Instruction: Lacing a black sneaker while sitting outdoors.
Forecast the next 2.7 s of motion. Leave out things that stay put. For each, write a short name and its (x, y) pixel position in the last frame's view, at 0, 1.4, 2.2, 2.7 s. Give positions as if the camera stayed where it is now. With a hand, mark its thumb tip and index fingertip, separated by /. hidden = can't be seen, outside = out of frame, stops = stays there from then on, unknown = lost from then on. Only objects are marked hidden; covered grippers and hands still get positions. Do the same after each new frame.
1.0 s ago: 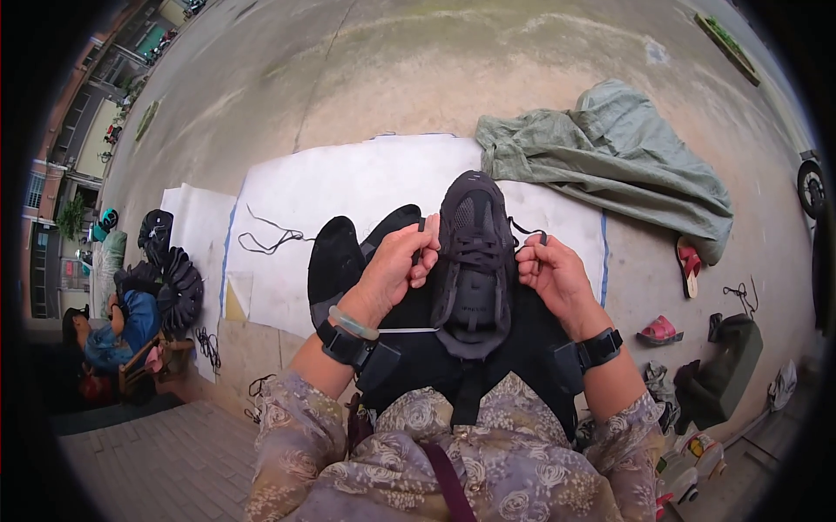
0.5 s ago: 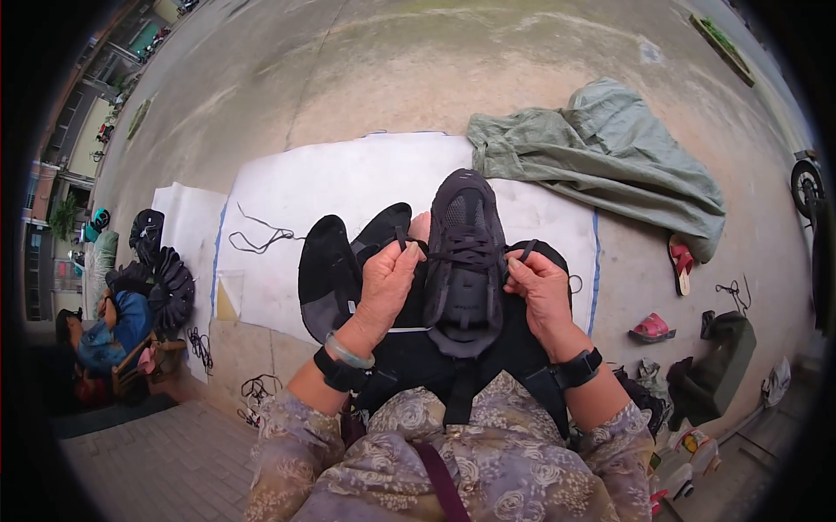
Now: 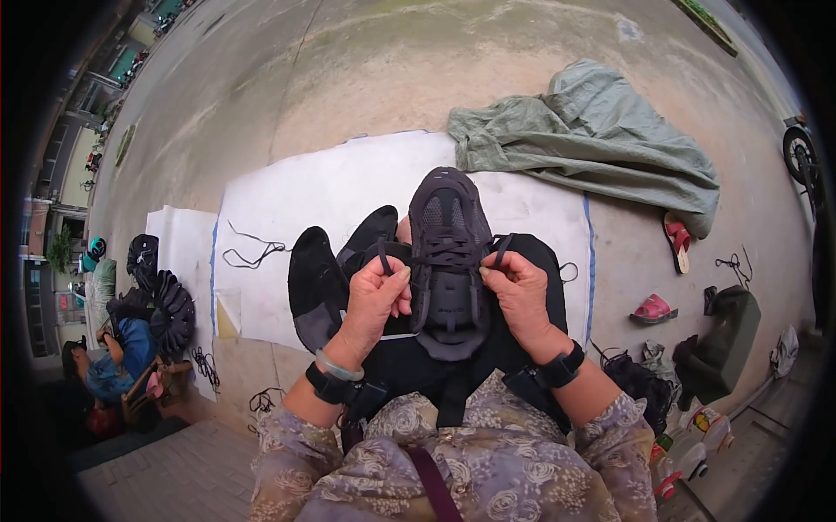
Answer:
left hand: (404, 269)/(405, 272) (417, 263)/(414, 258) (433, 273)/(409, 265) (432, 291)/(424, 265)
right hand: (484, 271)/(484, 263) (469, 296)/(493, 260) (478, 284)/(488, 263) (444, 281)/(440, 271)

